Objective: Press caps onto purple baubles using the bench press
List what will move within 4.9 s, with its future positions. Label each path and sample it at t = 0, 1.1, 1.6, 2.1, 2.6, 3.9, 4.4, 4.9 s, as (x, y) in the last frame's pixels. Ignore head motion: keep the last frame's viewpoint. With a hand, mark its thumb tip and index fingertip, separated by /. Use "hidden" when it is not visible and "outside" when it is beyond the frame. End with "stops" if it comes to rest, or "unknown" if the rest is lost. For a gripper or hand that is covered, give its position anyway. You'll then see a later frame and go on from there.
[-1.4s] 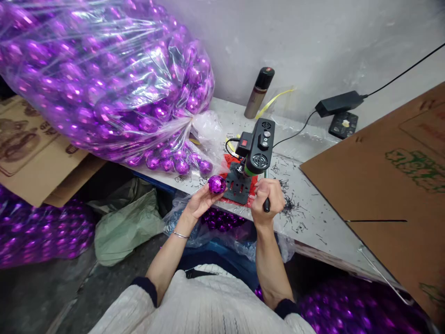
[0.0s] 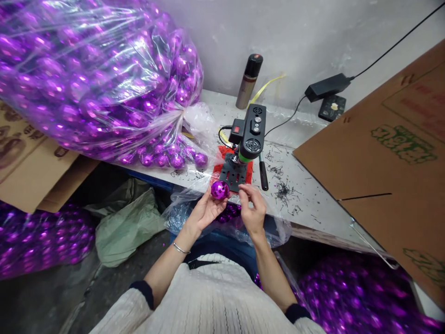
shiny purple bauble: (220, 190) (256, 260) (287, 296) hidden hidden hidden hidden hidden
left hand: (212, 188)/(225, 189) (254, 248)/(252, 236) (247, 233)/(244, 227) (228, 216)/(222, 211) (177, 145)/(178, 142) (148, 133)/(136, 133) (149, 145)/(147, 144) (210, 154)/(209, 145)
right hand: (242, 192)/(238, 187) (265, 242)/(255, 237) (299, 284)/(286, 282) unknown

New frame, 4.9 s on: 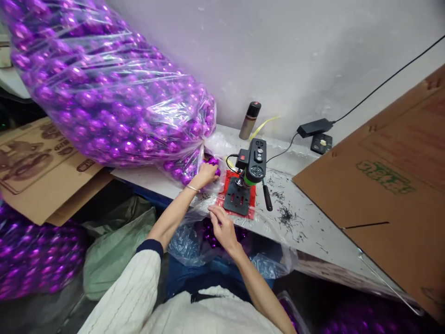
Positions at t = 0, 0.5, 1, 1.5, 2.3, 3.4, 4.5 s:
black press lever handle: (268, 198) (268, 198) (268, 198) (268, 198) (258, 211) (263, 209) (268, 206)
shiny purple bauble: (216, 172) (225, 189) (235, 193) (240, 195) (240, 194) hidden hidden
shiny purple bauble: (214, 161) (214, 161) (214, 161) (214, 161) (214, 161) (213, 163) (236, 192)
left hand: (217, 176)/(216, 168) (221, 186)/(223, 185) (240, 198)/(232, 186) (244, 202)/(239, 186) (243, 201)/(238, 186) (214, 171)/(219, 166) (239, 199)/(233, 187)
right hand: (211, 214)/(205, 209) (268, 216)/(263, 209) (266, 228)/(260, 220) (262, 210)/(273, 195) (255, 204)/(249, 208) (259, 198)/(252, 205) (262, 192)/(255, 199)

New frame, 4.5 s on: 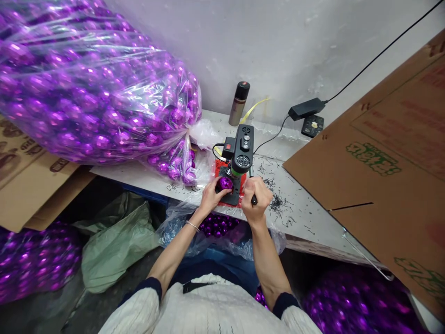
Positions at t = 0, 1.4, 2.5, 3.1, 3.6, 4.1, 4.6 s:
black press lever handle: (254, 198) (242, 205) (248, 201) (250, 200) (250, 202) (248, 200) (247, 201)
left hand: (229, 190)/(222, 178) (233, 190)/(228, 177) (193, 166)/(192, 165) (197, 162)/(204, 162) (282, 283)/(281, 278) unknown
right hand: (248, 184)/(241, 192) (240, 197)/(235, 202) (244, 189)/(238, 197) stops

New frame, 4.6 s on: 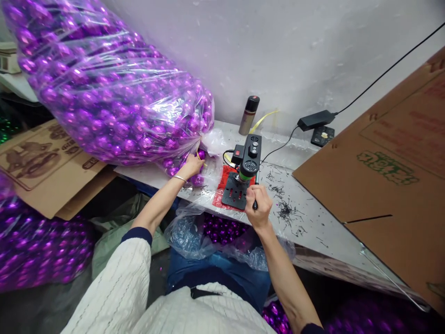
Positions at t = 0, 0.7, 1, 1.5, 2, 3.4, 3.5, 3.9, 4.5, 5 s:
black press lever handle: (255, 203) (257, 203) (258, 203) (262, 200) (261, 202) (260, 202) (259, 202) (258, 203) (265, 197) (262, 200)
shiny purple bauble: (200, 156) (220, 185) (222, 184) (233, 187) (239, 190) hidden hidden hidden hidden hidden
shiny purple bauble: hidden (202, 154) (202, 154) (202, 154) (202, 154) (202, 154) (202, 154) (204, 154) (220, 185) (235, 187)
left hand: (202, 170)/(203, 163) (215, 182)/(218, 178) (219, 179)/(220, 178) (238, 192)/(232, 180) (242, 197)/(236, 182) (229, 219)/(229, 204) (215, 186)/(220, 177) (207, 159)/(205, 150) (224, 185)/(222, 182) (240, 195)/(234, 182)
right hand: (250, 192)/(245, 198) (251, 190)/(248, 198) (251, 191)/(247, 197) (254, 187)/(249, 194) (254, 189)/(249, 196) (255, 188)/(249, 197) (255, 189)/(249, 197) (254, 191)/(247, 198) (258, 183)/(252, 193) (256, 186)/(250, 192)

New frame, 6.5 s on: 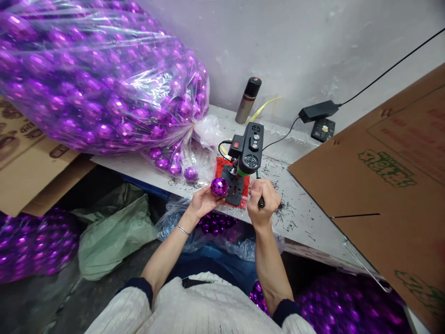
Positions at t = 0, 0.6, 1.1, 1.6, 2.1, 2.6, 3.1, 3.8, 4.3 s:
black press lever handle: (261, 201) (261, 201) (260, 201) (260, 202) (261, 201) (260, 202) (256, 205) (250, 205) (247, 205)
shiny purple bauble: (219, 187) (218, 186) (220, 192) (223, 192) (222, 180) (231, 183) stops
left hand: (212, 183)/(221, 186) (214, 185)/(217, 183) (224, 200)/(220, 179) (227, 200)/(223, 181) (220, 177)/(221, 178) (234, 190)/(227, 178) (235, 191)/(230, 176) stops
right hand: (255, 186)/(247, 193) (254, 186)/(247, 193) (253, 186)/(246, 193) (253, 186)/(247, 194) (253, 186)/(247, 192) (253, 186)/(247, 192) (250, 190)/(244, 196) (247, 198)/(240, 200) (246, 197)/(239, 202)

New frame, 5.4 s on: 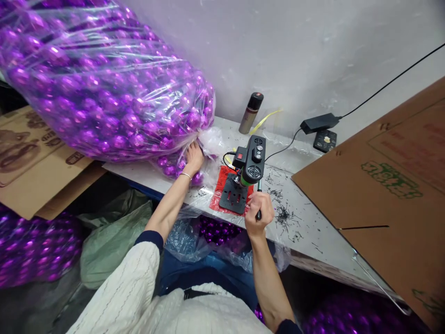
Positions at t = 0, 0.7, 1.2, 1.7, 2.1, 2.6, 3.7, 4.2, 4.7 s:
black press lever handle: (259, 213) (258, 215) (265, 211) (270, 205) (269, 207) (264, 210) (251, 215) (259, 214) (255, 214)
shiny purple bauble: hidden (209, 160) (223, 194) (225, 189) (231, 188) (237, 193) (237, 192) (230, 233) hidden
left hand: (198, 154)/(196, 142) (214, 158)/(211, 156) (221, 190)/(224, 188) (225, 188)/(223, 180) (234, 193)/(227, 184) (242, 200)/(237, 186) (241, 199)/(236, 186) (234, 246)/(230, 220) (198, 149)/(198, 147)
right hand: (256, 200)/(247, 207) (255, 200)/(247, 207) (259, 195)/(252, 203) (263, 187)/(257, 200) (263, 189)/(255, 200) (258, 196)/(251, 201) (250, 206)/(243, 210) (255, 199)/(247, 206) (252, 202)/(245, 208)

